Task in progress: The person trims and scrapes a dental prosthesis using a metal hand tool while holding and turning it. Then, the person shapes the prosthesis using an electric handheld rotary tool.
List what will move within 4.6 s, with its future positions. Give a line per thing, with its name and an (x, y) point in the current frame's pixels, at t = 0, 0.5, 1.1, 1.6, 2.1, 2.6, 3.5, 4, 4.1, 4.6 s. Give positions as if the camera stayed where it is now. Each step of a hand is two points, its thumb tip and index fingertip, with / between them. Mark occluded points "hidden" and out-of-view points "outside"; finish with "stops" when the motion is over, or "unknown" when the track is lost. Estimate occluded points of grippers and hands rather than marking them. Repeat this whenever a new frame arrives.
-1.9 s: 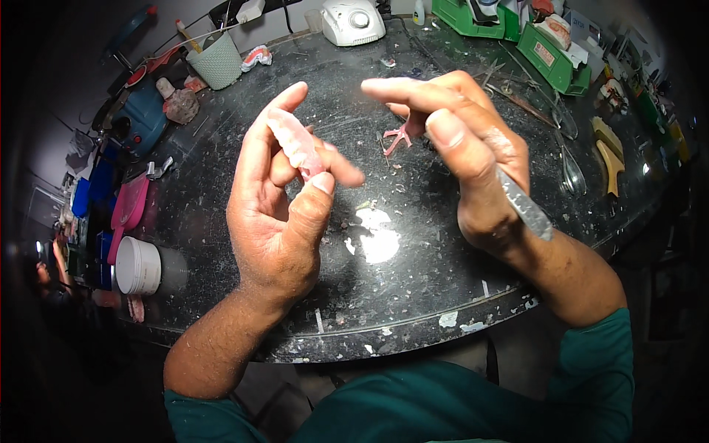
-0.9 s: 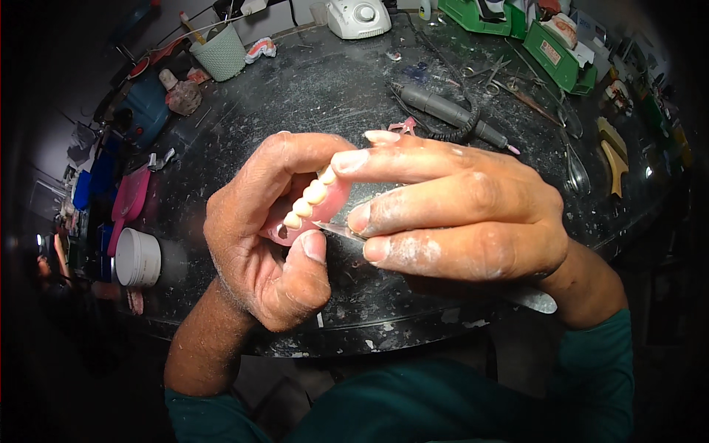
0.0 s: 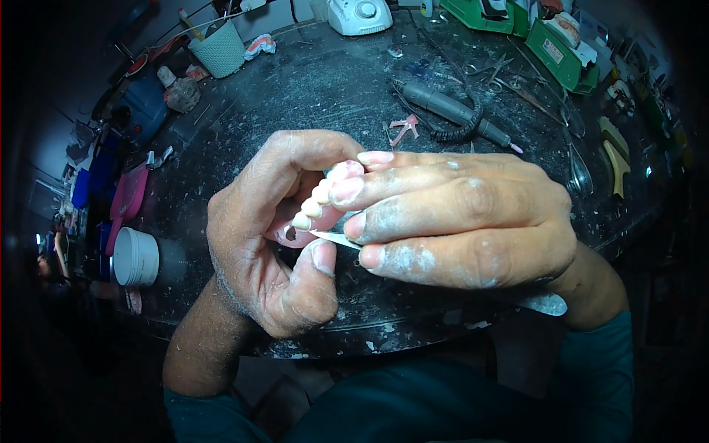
metal scalpel: (438, 271) (440, 264) (444, 260) (446, 262) (449, 260) (446, 257) (444, 260) (435, 259) (432, 264) (439, 261)
left hand: (349, 279)/(349, 156) (355, 269)/(346, 158) (340, 252)/(350, 159) (332, 246)/(351, 162) (333, 244)/(352, 161) (329, 233)/(352, 159) (334, 235)/(352, 147) (334, 227)/(354, 145) (338, 228)/(355, 144) (336, 231)/(352, 140)
right hand: (385, 267)/(383, 261) (388, 257)/(383, 256) (388, 255)/(387, 250) (399, 264)/(389, 251) (394, 253)/(392, 243) (390, 251)/(387, 241) (385, 248)/(382, 242) (379, 248)/(378, 239) stops

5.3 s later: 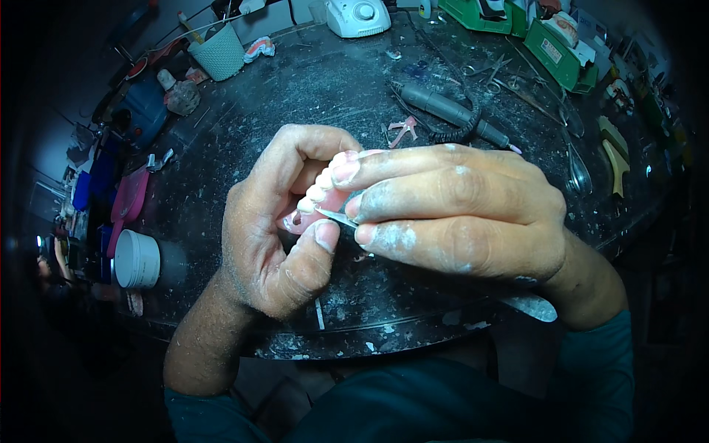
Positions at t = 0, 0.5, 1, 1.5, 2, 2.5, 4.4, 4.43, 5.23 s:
pink partial denture: (318, 195) (319, 194) (319, 194) (319, 192) (318, 190) (337, 171) (358, 125) (359, 125) (358, 107)
metal scalpel: (434, 262) (435, 262) (437, 259) (438, 257) (432, 252) (457, 200) (437, 149) (437, 150) (447, 166)
left hand: (336, 228)/(349, 144) (333, 226)/(349, 142) (333, 223)/(351, 143) (334, 218)/(349, 144) (337, 218)/(348, 140) (339, 182)/(346, 141) (320, 146)/(319, 97) (319, 146)/(319, 96) (310, 128)/(317, 99)
right hand: (380, 247)/(373, 240) (382, 250)/(374, 239) (380, 247)/(375, 240) (377, 243)/(376, 235) (379, 235)/(371, 222) (401, 186)/(391, 150) (397, 128)/(381, 98) (396, 128)/(381, 98) (384, 145)/(378, 112)

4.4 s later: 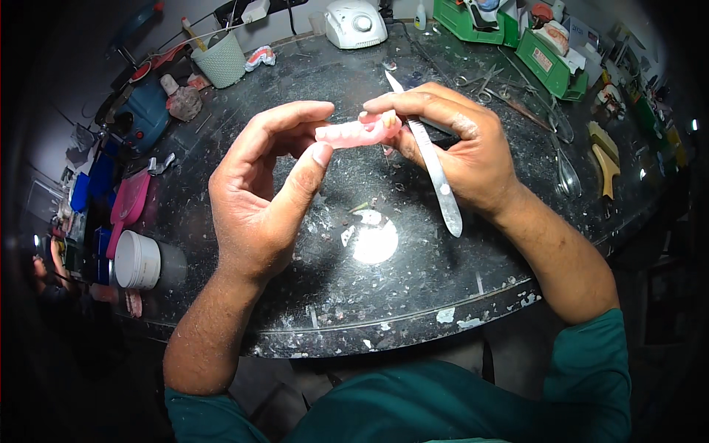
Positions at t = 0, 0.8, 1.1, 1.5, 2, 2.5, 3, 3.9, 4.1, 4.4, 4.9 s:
pink partial denture: (358, 133) (357, 117) (358, 118) (360, 118) (296, 123) (312, 135) (328, 131) (335, 154) (339, 158) (345, 153) (341, 149)
metal scalpel: (430, 155) (438, 170) (450, 169) (463, 168) (406, 200) (377, 220) stops
gray electric rotary handpiece: (440, 126) (440, 126) (440, 126) (440, 126) (440, 126) (440, 122) (423, 72) (469, 218) (468, 223) (468, 223) (467, 216)
left hand: (322, 152)/(322, 106) (314, 135)/(320, 108) (299, 130)/(317, 116) (317, 136)/(325, 107) (273, 118)/(272, 95) (290, 124)/(285, 93) (308, 127)/(297, 104) (333, 163)/(324, 131) (334, 171)/(329, 140) (330, 173)/(324, 144) (335, 167)/(320, 144)
right hand: (393, 136)/(378, 108) (381, 152)/(376, 121) (377, 158)/(380, 145) (382, 141)/(385, 154) (381, 177)/(363, 155) (460, 139)/(494, 125) (432, 80)/(430, 108) (377, 204)/(370, 161) (374, 207)/(366, 169) (379, 200)/(371, 161) (374, 192)/(371, 154)

